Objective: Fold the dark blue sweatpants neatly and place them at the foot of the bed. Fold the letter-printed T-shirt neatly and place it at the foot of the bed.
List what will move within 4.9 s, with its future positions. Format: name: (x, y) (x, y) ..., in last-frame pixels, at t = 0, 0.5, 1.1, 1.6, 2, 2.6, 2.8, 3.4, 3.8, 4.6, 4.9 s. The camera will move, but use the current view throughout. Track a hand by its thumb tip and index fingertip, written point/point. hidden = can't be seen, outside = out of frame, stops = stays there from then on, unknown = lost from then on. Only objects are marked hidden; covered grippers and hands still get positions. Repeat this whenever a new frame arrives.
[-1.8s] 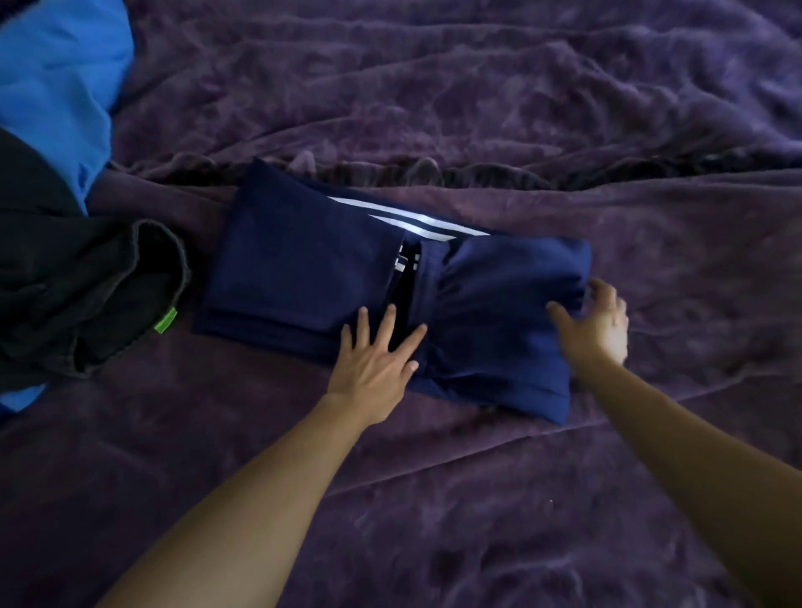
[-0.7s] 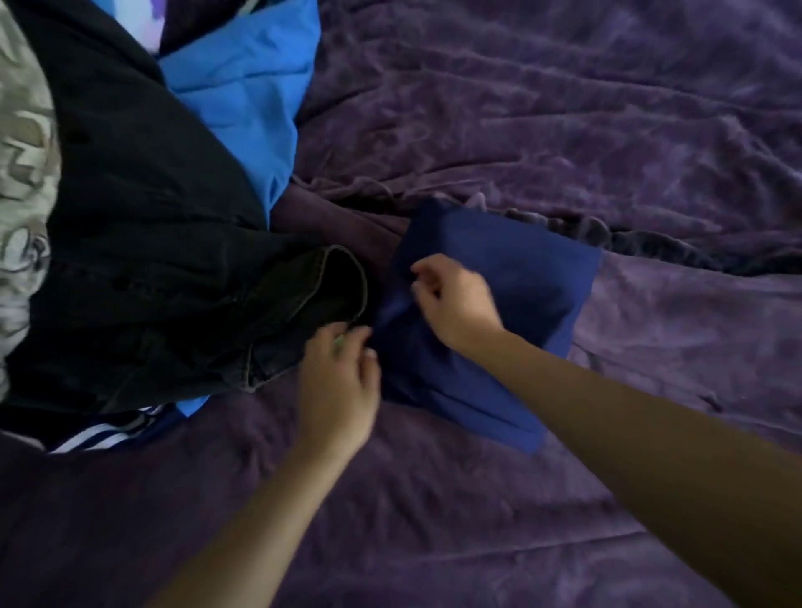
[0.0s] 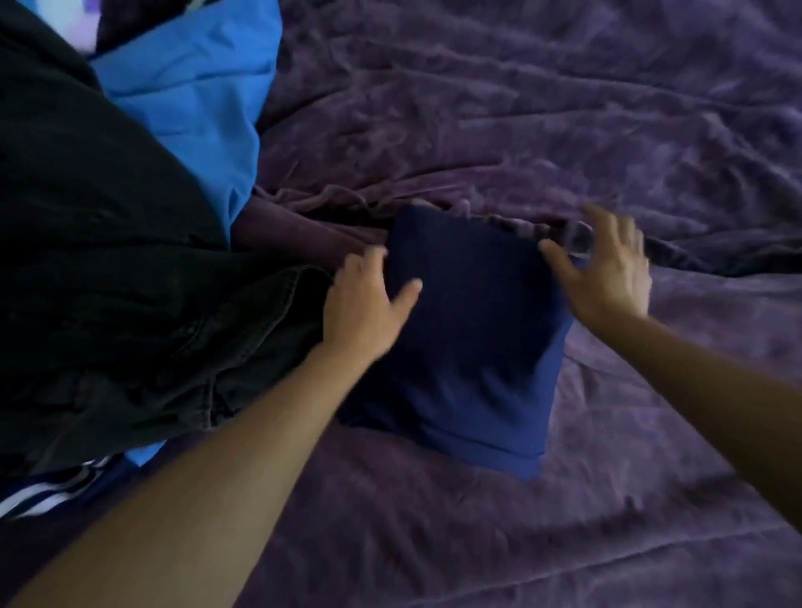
dark blue sweatpants: (464, 338) (481, 367) outside hidden outside outside outside outside outside hidden hidden
left hand: (415, 284)/(383, 260) (464, 310)/(468, 273) outside unknown
right hand: (547, 241)/(586, 210) (576, 355)/(575, 307) outside unknown

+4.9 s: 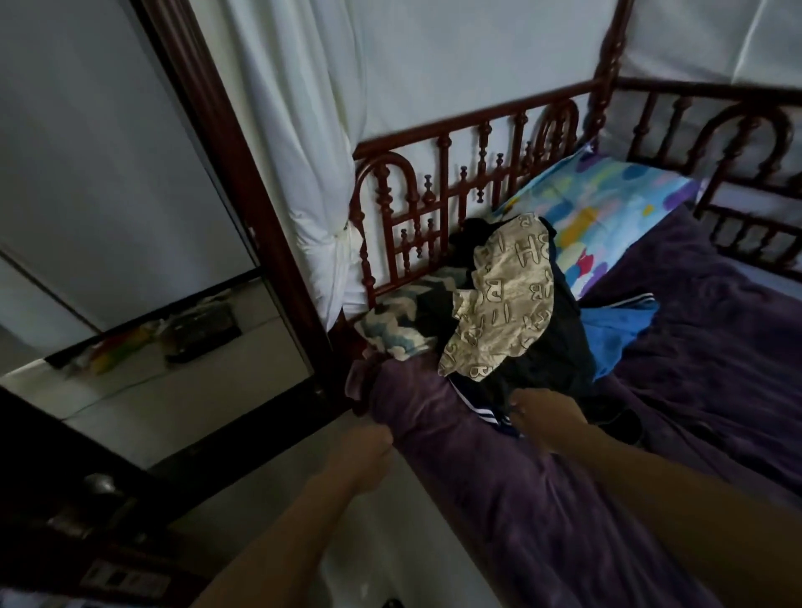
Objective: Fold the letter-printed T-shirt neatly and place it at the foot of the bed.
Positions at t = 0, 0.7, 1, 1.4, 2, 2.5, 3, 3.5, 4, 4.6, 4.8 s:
beige letter-printed shirt: (504, 296) (504, 296) (506, 284) (495, 253) (506, 257) (535, 242) (631, 223) (644, 232) (780, 474) outside outside
left hand: (392, 445)/(387, 448) (410, 354)/(410, 355) (426, 340)/(426, 339) (470, 231)/(460, 198) (526, 138)/(522, 149) (536, 133)/(554, 121) (585, 94)/(598, 85) (651, 60)/(641, 70) outside outside outside
right hand: (510, 409)/(510, 407) (504, 344)/(501, 318) (501, 313)/(502, 315) (512, 244)/(511, 242) (594, 197)/(588, 209) (651, 159)/(636, 169) (754, 44)/outside outside outside outside outside

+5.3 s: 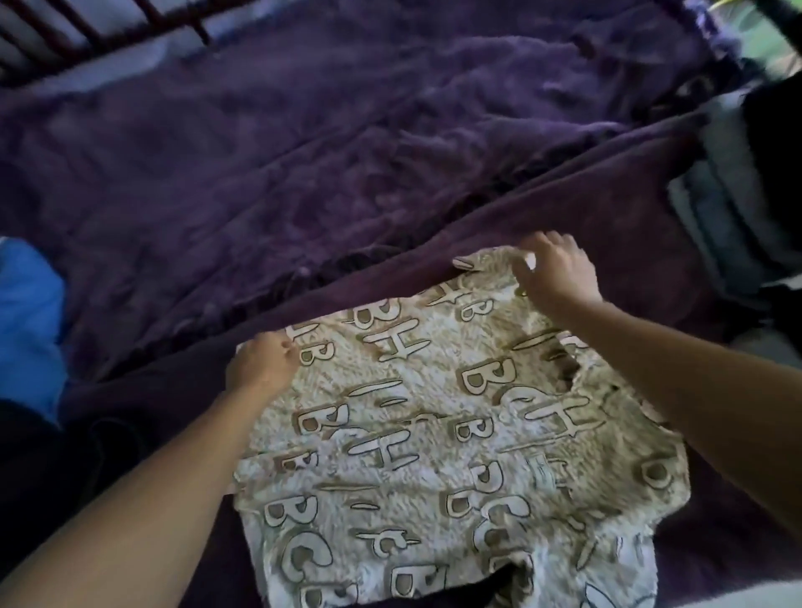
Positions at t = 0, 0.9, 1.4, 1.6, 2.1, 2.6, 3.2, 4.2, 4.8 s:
beige letter-printed shirt: (451, 439) (416, 451) (431, 421) (422, 415) (428, 399) (436, 398) (428, 419) (433, 510) (433, 519)
left hand: (291, 346)/(292, 350) (276, 340)/(267, 342) (253, 322)/(244, 313) (255, 325)/(242, 307) (341, 336)/(343, 315) (337, 312)/(331, 281) (313, 337)/(306, 307) (261, 571)/(263, 558) outside/(414, 604)
right hand: (517, 257)/(525, 249) (472, 359)/(484, 347) (447, 193)/(455, 160) (475, 265)/(478, 209) (482, 210)/(491, 179) (487, 221)/(496, 201) (490, 296)/(484, 274) (606, 491)/(597, 470) outside

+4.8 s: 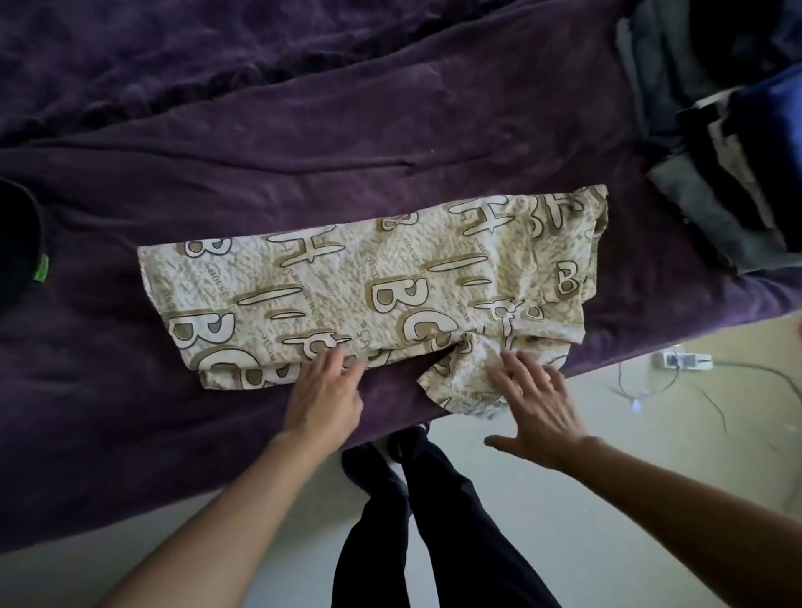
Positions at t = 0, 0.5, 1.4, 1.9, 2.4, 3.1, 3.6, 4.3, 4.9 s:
beige letter-printed shirt: (382, 295) (383, 291) (378, 287) (349, 278) (334, 300) (345, 293) (237, 300) (240, 315) (235, 315)
left hand: (353, 397)/(358, 369) (347, 394)/(344, 373) (452, 316)/(477, 290) (324, 314)/(329, 297) (367, 299)/(352, 267) (344, 253)/(330, 224) (70, 373)/(70, 362) (210, 283)/(197, 249) (201, 275)/(171, 219)
right hand: (491, 448)/(499, 371) (527, 295)/(517, 297) (554, 247)/(577, 254) (435, 286)/(432, 221) (440, 278)/(458, 240) (425, 259)/(437, 242) (160, 320)/(167, 292) (238, 273)/(254, 235) (262, 277)/(271, 214)

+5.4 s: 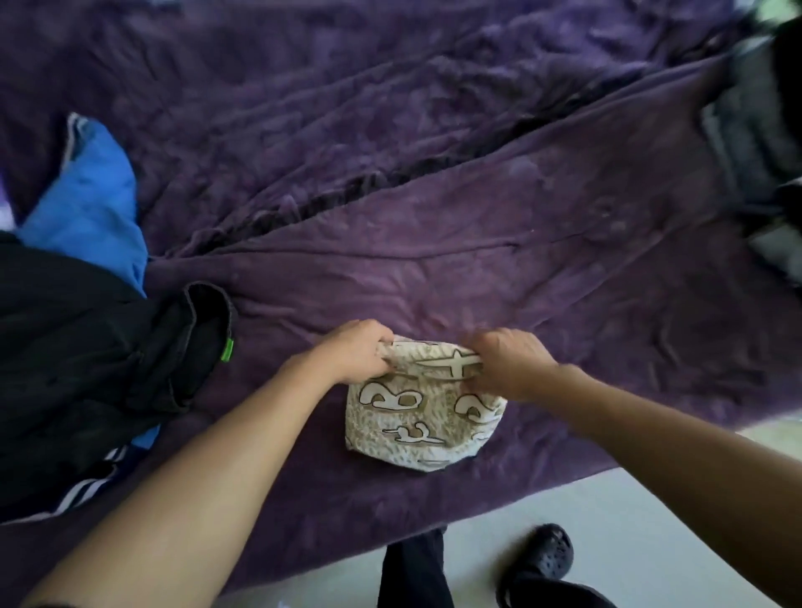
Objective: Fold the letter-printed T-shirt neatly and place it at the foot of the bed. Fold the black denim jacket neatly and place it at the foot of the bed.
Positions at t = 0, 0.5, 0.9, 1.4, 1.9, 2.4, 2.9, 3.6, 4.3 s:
beige letter-printed shirt: (424, 404) outside outside outside outside outside stops
left hand: (391, 368)/(384, 362) outside outside outside outside outside outside outside outside
right hand: (464, 380)/(471, 354) outside outside outside outside outside outside outside/(223, 588) (140, 387)/(162, 372)

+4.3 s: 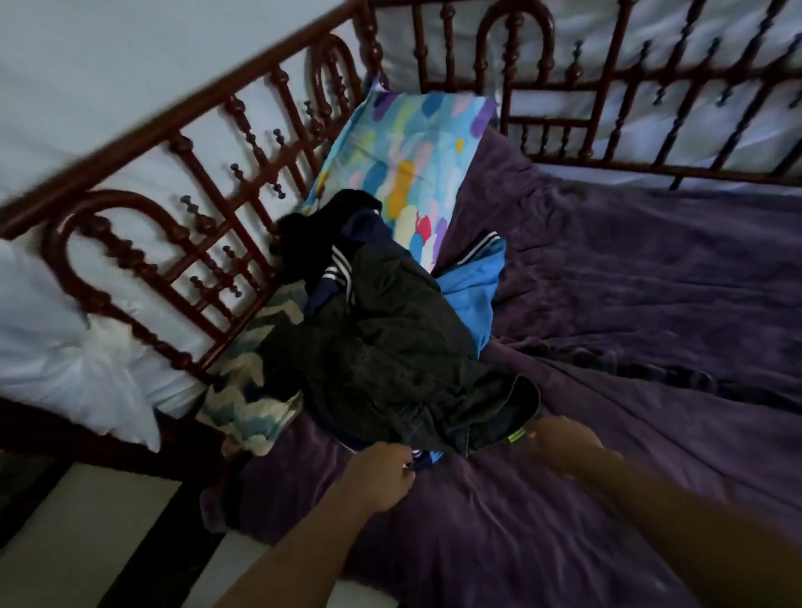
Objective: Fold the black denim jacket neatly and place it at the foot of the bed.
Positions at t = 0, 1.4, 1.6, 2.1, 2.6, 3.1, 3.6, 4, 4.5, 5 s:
black denim jacket: (395, 357) (414, 337) (402, 323) (286, 274) (234, 267) (271, 397) (532, 503) outside outside (734, 564)
left hand: (415, 467)/(408, 464) (481, 388)/(464, 392) (451, 370)/(446, 366) (201, 80)/(207, 98) (60, 4)/(88, 39) (211, 224)/(227, 165) (647, 164)/(583, 172) outside outside (628, 421)/(589, 384)
right hand: (522, 445)/(525, 440) (546, 342)/(532, 334) (534, 295)/(520, 293) (360, 270)/(371, 238) (243, 219)/(252, 178) (597, 108)/(630, 256) outside outside outside outside

